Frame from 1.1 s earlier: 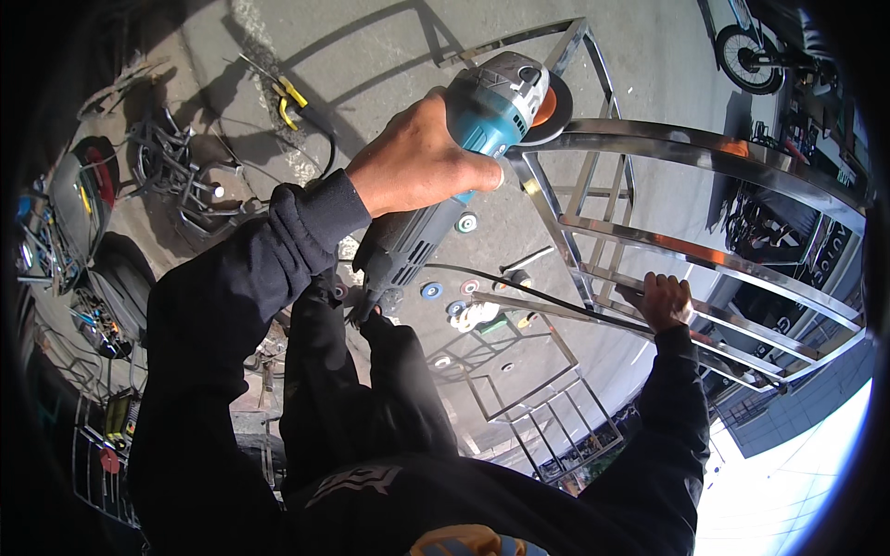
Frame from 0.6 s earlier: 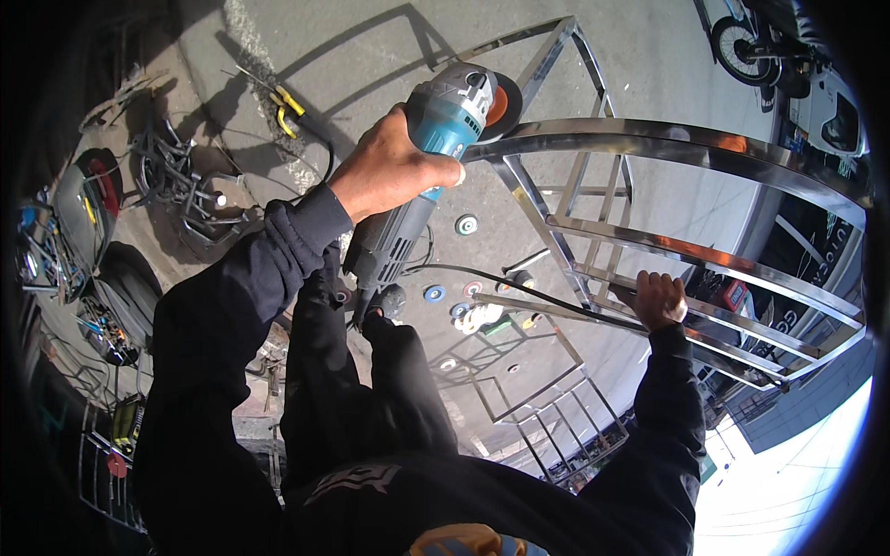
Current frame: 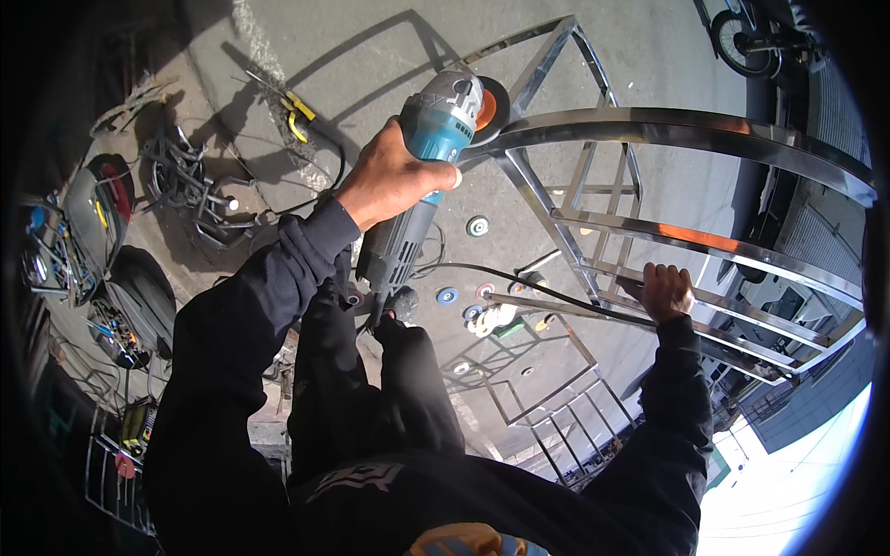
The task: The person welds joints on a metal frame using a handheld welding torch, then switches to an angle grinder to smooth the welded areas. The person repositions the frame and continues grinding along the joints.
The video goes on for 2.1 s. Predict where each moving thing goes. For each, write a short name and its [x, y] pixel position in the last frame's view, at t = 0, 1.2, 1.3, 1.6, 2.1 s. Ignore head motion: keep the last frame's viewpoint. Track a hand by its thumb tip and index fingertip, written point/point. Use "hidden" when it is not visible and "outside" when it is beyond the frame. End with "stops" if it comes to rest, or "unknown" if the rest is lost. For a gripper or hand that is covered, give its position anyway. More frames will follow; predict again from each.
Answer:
teal angle grinder with orange disc: [421, 178] [537, 361] [559, 362] [565, 356] [594, 341]
curved stainless steel tube frame: [651, 231] [643, 258] [654, 255] [663, 245] hidden
left hand: [448, 178]/[434, 150] [539, 369]/[517, 347] [573, 372]/[552, 350] [582, 361]/[558, 346] [611, 343]/[586, 335]
right hand: [623, 284]/[650, 282] [640, 208]/[668, 182] [649, 209]/[679, 181] [663, 203]/[700, 179] unknown

